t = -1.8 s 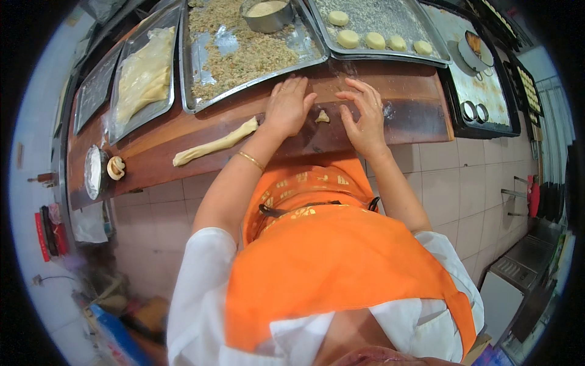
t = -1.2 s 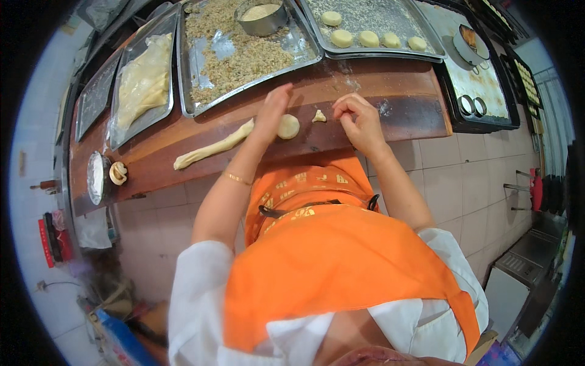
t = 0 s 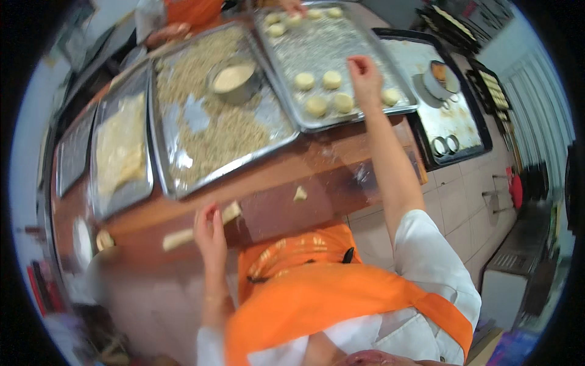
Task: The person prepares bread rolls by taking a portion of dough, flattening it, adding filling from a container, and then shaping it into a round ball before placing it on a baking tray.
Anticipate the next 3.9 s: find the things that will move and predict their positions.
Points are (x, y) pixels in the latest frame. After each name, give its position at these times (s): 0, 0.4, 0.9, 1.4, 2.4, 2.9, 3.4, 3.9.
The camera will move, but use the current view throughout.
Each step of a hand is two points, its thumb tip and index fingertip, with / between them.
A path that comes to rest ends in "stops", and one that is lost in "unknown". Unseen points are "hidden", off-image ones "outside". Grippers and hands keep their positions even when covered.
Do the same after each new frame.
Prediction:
long dough strip: (197, 231) (200, 230) (190, 234) (191, 233) (193, 230) (196, 228) (209, 223) (208, 224)
pale dough portion: hidden hidden hidden (220, 231) hidden hidden (267, 238) (267, 238)
left hand: (219, 213)/(215, 202) (219, 224)/(213, 214) (218, 219)/(217, 215) (227, 218)/(218, 204) (262, 210)/(259, 199) (218, 225)/(215, 214) (237, 210)/(235, 202) (238, 216)/(231, 197)
right hand: (343, 67)/(345, 60) (244, 208)/(234, 192) (223, 223)/(223, 212) (244, 191)/(236, 193) (276, 207)/(272, 202) (249, 214)/(244, 207) (242, 207)/(238, 199) (263, 188)/(258, 179)

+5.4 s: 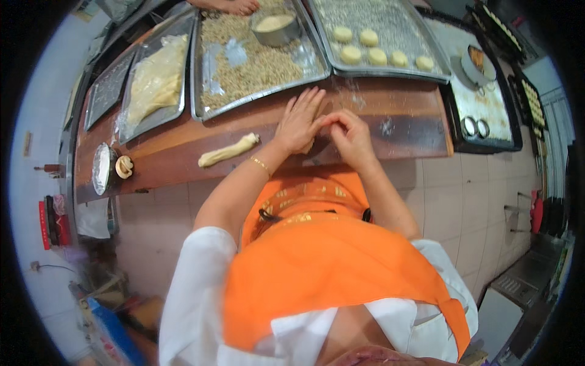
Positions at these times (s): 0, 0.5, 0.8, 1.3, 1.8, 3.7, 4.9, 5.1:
pale dough portion: hidden (274, 144) (222, 132) (212, 128) (201, 133) (219, 80) (204, 59) (210, 65)
handful of crumbly filling: hidden hidden hidden hidden (259, 57) (249, 81) (243, 77) (241, 76)
left hand: (321, 115)/(317, 90) (294, 140)/(293, 135) (265, 135)/(276, 122) (264, 136)/(272, 124) (254, 136)/(262, 123) (237, 72)/(248, 67) (221, 66)/(239, 62) (221, 68)/(233, 66)
right hand: (333, 126)/(328, 125) (311, 79)/(313, 66) (283, 78)/(273, 65) (255, 87)/(251, 77) (255, 44)/(248, 56) (247, 73)/(236, 60) (236, 77)/(230, 68) (243, 70)/(238, 54)

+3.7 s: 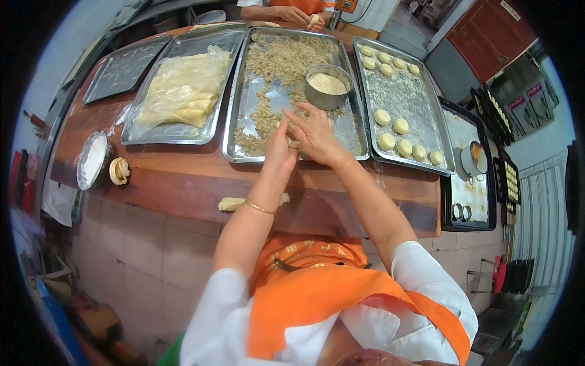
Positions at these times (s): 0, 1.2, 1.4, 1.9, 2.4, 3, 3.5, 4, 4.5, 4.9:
pale dough portion: (291, 137) (287, 120) (289, 127) (297, 124) (292, 133) (292, 142) (303, 158) (328, 172) (346, 187) (357, 193)
handful of crumbly filling: (292, 135) (291, 131) (290, 130) (300, 124) hidden hidden hidden hidden hidden hidden
left hand: (281, 120)/(291, 118) (273, 110)/(292, 113) (271, 111)/(282, 114) (281, 110)/(293, 108) (274, 114)/(285, 116) (281, 125)/(294, 126) (295, 138)/(304, 137) (311, 154)/(329, 147) (327, 166)/(345, 160) (336, 176)/(355, 174)
right hand: (297, 128)/(291, 111) (288, 130)/(287, 119) (297, 126)/(296, 107) (304, 108)/(301, 92) (289, 132)/(286, 113) (295, 146)/(289, 116) (297, 163)/(290, 134) (311, 187)/(311, 149) (326, 192)/(329, 150) (343, 197)/(328, 177)

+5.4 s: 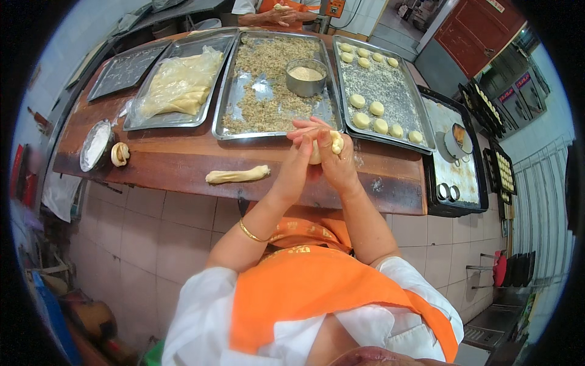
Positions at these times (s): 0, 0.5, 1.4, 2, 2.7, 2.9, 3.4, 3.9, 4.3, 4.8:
pale dough portion: (321, 149) (320, 151) (324, 152) (321, 151) (307, 153) (305, 149) (303, 151) (312, 159) (312, 171) (304, 179)
small dough scrap: hidden (342, 139) (351, 139) (347, 136) (329, 140) (331, 136) (326, 143) (336, 148) (342, 151) (327, 177)
left hand: (303, 128)/(320, 131) (300, 135)/(323, 141) (318, 142)/(329, 145) (319, 149)/(322, 138) (297, 139)/(308, 141) (292, 137)/(305, 135) (291, 136)/(307, 146) (315, 152)/(322, 152) (316, 179)/(318, 160) (333, 159)/(329, 143)
right hand: (318, 136)/(296, 133) (328, 126)/(297, 135) (343, 120)/(302, 132) (340, 122)/(301, 135) (317, 140)/(319, 140) (319, 139)/(321, 139) (314, 150)/(318, 145) (326, 160)/(324, 155) (332, 160)/(331, 152) (353, 171)/(354, 163)

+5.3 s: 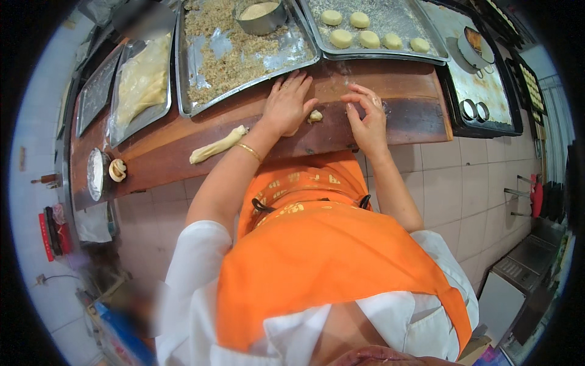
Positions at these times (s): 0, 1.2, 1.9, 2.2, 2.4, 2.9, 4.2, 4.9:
pale dough portion: (290, 132) (393, 24) (385, 23) stops
left hand: (313, 98)/(308, 77) (270, 95)/(283, 84) (236, 149)/(224, 127) (228, 154)/(219, 139) (231, 147)/(225, 141) (244, 134)/(244, 131) (282, 130)/(276, 124) (294, 90)/(298, 78)
right hand: (350, 106)/(347, 100) (385, 28)/(394, 14) (324, 80)/(325, 78) (253, 132)/(250, 123) (242, 139)/(239, 127) (252, 136)/(258, 130) (299, 127)/(295, 118) (328, 76)/(329, 56)

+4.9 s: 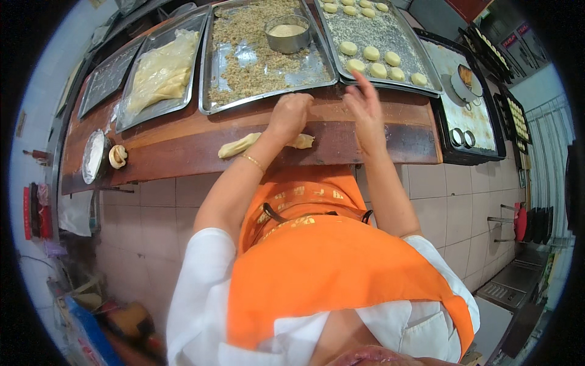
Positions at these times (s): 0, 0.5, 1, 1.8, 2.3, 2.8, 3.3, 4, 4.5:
pale dough portion: (301, 141) (303, 148) (296, 143) (284, 134) (270, 132) (269, 132) (280, 134) (267, 103) (266, 79)
handful of crumbly filling: hidden hidden hidden hidden (257, 82) (273, 60) (285, 59) (290, 61) (267, 74)
left hand: (310, 107)/(315, 97) (328, 124)/(332, 101) (314, 134)/(315, 112) (277, 129)/(279, 128) (262, 124)/(271, 118) (267, 122)/(273, 115) (278, 124)/(284, 117) (262, 87)/(269, 86) (256, 70)/(265, 67)
right hand: (346, 96)/(348, 80) (361, 106)/(362, 92) (322, 108)/(321, 101) (257, 85)/(242, 69) (256, 77)/(255, 73) (268, 48)/(268, 60) (279, 45)/(280, 58) (293, 39)/(289, 53) (272, 73)/(263, 58)

